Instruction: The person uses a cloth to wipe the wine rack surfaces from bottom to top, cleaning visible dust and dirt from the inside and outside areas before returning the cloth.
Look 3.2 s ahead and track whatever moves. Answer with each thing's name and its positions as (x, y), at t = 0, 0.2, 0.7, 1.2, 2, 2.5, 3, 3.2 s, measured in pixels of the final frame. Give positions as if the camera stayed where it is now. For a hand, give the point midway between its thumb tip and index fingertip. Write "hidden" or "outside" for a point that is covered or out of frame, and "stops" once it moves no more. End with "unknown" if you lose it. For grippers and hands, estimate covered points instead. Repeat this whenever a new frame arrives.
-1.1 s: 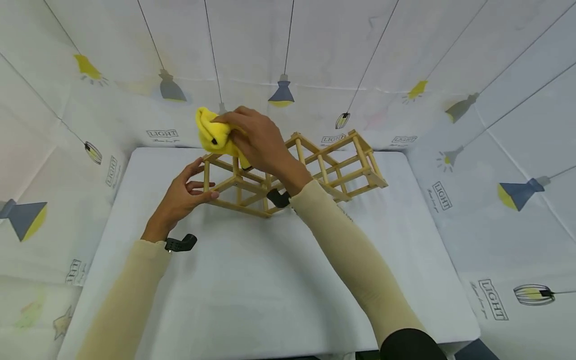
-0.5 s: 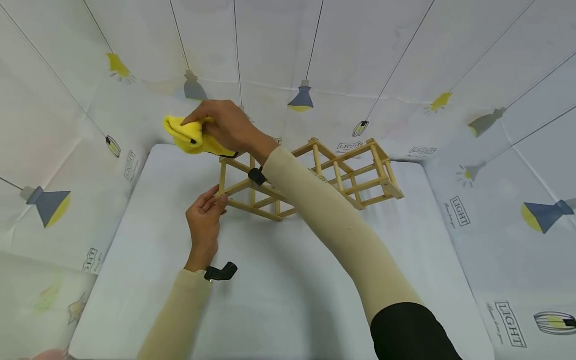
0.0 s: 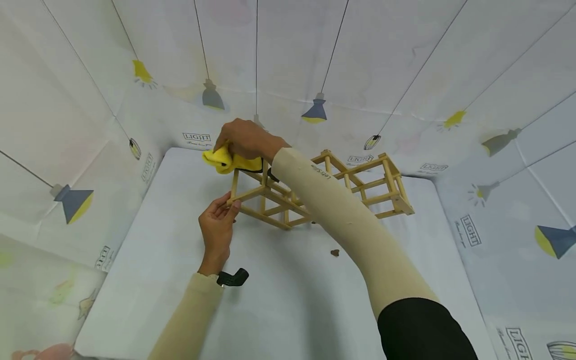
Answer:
yellow cloth with black trim: (227, 160) (235, 166) (241, 159) (238, 161) (246, 152) (248, 157) (245, 156) (245, 136)
right hand: (231, 148) (243, 158) (248, 153) (246, 155) (256, 148) (256, 150) (254, 150) (256, 133)

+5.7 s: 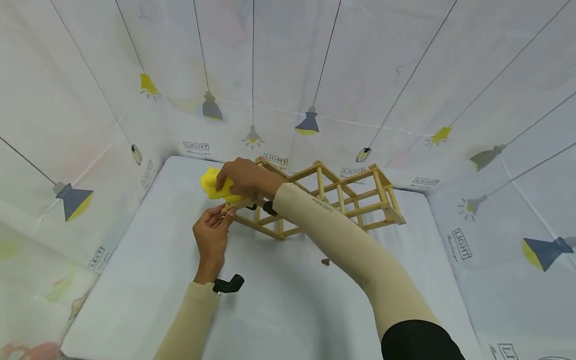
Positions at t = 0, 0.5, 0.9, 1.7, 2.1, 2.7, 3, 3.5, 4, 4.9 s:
yellow cloth with black trim: (219, 185) (218, 190) (212, 201) (223, 173) (258, 156) (289, 168) (344, 162) (393, 181) (393, 190) (363, 199)
wooden lattice wine rack: (311, 198) (310, 198) (310, 197) (310, 197) (311, 197) (300, 199) (295, 198) (282, 198) stops
left hand: (239, 207) (239, 207) (238, 206) (238, 206) (239, 204) (226, 204) (218, 201) (204, 197) (223, 186) (238, 180)
right hand: (234, 190) (235, 191) (232, 202) (243, 173) (271, 163) (297, 165) (353, 157) (406, 176) (402, 185) (368, 204)

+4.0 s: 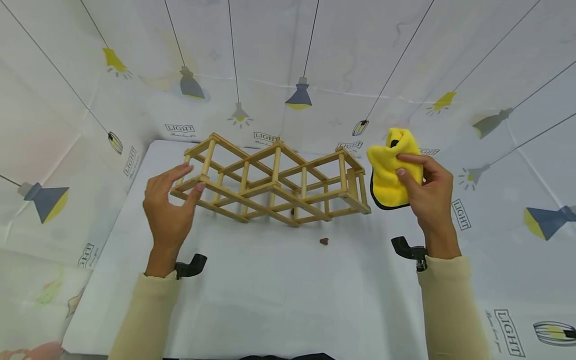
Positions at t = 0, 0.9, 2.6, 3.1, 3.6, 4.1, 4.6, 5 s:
yellow cloth with black trim: (392, 170) (361, 179) (370, 169) (316, 157) (319, 139) (314, 154) (315, 156) (363, 141)
left hand: (207, 175) (224, 167) stops
right hand: (402, 163) (366, 184) (375, 158) (322, 151) (330, 138) (323, 146) (324, 147) (375, 132)

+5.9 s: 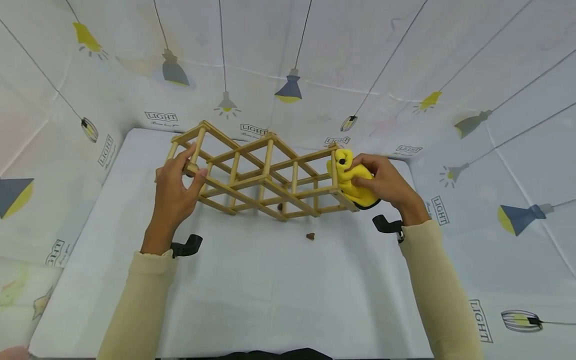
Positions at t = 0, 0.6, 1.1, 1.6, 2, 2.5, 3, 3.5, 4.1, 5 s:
yellow cloth with black trim: (352, 179) (315, 178) (311, 186) (322, 186) (366, 168) (304, 155) (297, 163) (297, 165) (297, 167) (283, 170)
right hand: (354, 176) (320, 178) (312, 177) (328, 176) (371, 154) (316, 143) (304, 153) (305, 158) (304, 162) (296, 161)

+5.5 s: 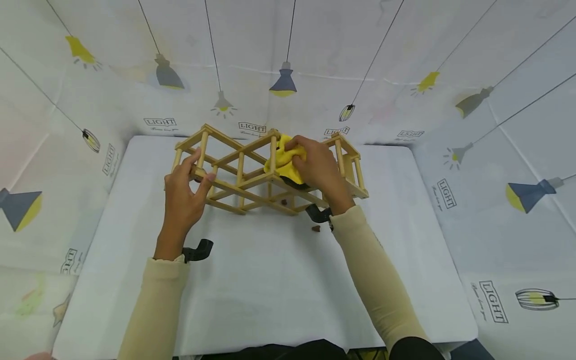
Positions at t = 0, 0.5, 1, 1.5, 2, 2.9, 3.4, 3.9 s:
yellow cloth with black trim: (287, 161) (290, 158) (290, 157) (296, 168) (291, 179) (268, 174) (260, 172) (262, 176)
right hand: (298, 153) (302, 149) (299, 142) (304, 155) (301, 165) (282, 165) (269, 162) (272, 168)

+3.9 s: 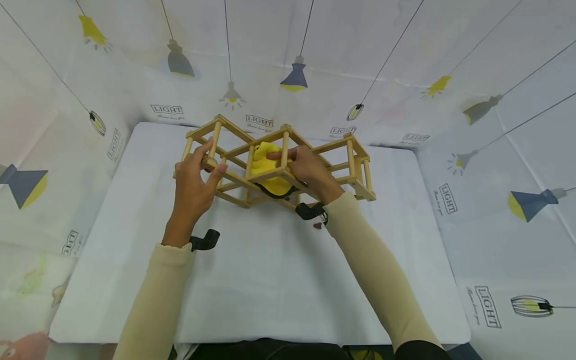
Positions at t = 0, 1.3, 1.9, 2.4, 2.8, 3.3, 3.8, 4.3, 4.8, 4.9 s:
yellow cloth with black trim: (270, 170) hidden (300, 161) (274, 169) (275, 179) (311, 148) (251, 120) (244, 141) (241, 148) (237, 148)

